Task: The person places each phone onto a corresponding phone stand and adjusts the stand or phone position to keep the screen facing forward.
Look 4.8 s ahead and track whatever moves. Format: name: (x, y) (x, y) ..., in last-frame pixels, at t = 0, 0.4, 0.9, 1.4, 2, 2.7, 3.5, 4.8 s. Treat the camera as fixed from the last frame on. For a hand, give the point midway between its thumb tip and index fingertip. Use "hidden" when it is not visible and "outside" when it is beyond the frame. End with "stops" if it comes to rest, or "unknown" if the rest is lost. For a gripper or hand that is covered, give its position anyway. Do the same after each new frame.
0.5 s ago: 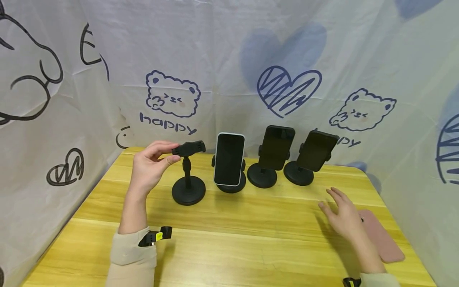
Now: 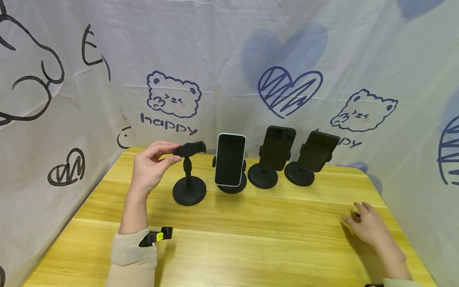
phone in a pink case: (375, 235) (373, 233) (371, 230) (368, 234) (348, 220) (320, 201) (294, 195) (238, 178)

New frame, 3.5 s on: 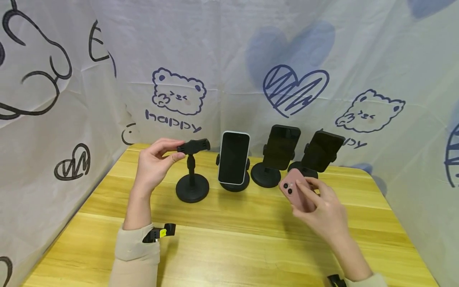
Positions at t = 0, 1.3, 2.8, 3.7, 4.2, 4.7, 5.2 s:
phone in a pink case: (300, 194) (245, 175) (221, 176) (223, 164) (234, 160) (248, 155) (244, 156)
left hand: (184, 149) (185, 149) (213, 166) (220, 156) (223, 152) (230, 160) (230, 163)
right hand: (291, 191) (239, 175) (216, 179) (224, 173) (231, 172) (244, 163) (247, 159)

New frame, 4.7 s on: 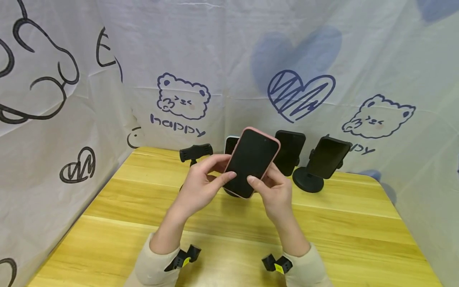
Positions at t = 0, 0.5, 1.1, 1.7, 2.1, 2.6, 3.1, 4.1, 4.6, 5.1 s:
phone in a pink case: (250, 163) (247, 164) (251, 161) (254, 143) (240, 126) (211, 111) (200, 118) (202, 122) stops
left hand: (233, 166) (233, 169) (210, 148) (194, 147) (195, 149) (189, 147) (184, 148) stops
right hand: (247, 169) (250, 165) (256, 163) (256, 147) (243, 130) (216, 115) (206, 120) (207, 125) stops

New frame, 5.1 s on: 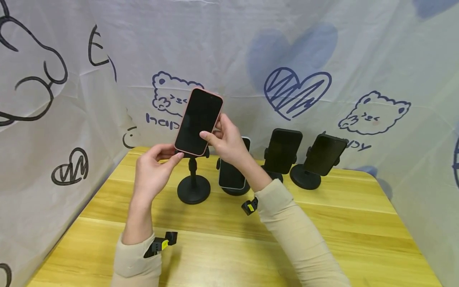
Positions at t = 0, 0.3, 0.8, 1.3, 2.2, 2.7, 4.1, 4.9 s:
phone in a pink case: (199, 122) (197, 122) (195, 124) (191, 125) (188, 125) (189, 126) (188, 130) (189, 132)
right hand: (204, 126) (202, 126) (200, 127) (198, 128) (200, 109) (201, 110) (200, 113) (200, 115)

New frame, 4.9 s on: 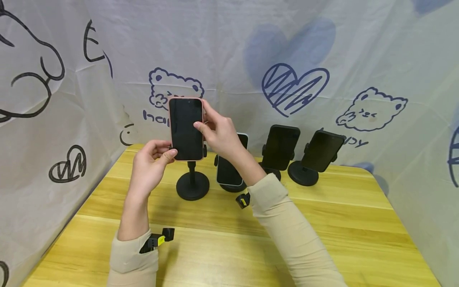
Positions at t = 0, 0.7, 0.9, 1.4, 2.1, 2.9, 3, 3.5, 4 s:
phone in a pink case: (186, 129) (187, 132) (187, 134) (187, 137) (186, 140) stops
right hand: (198, 112) (198, 116) (198, 117) (197, 121) (198, 125) (197, 128) stops

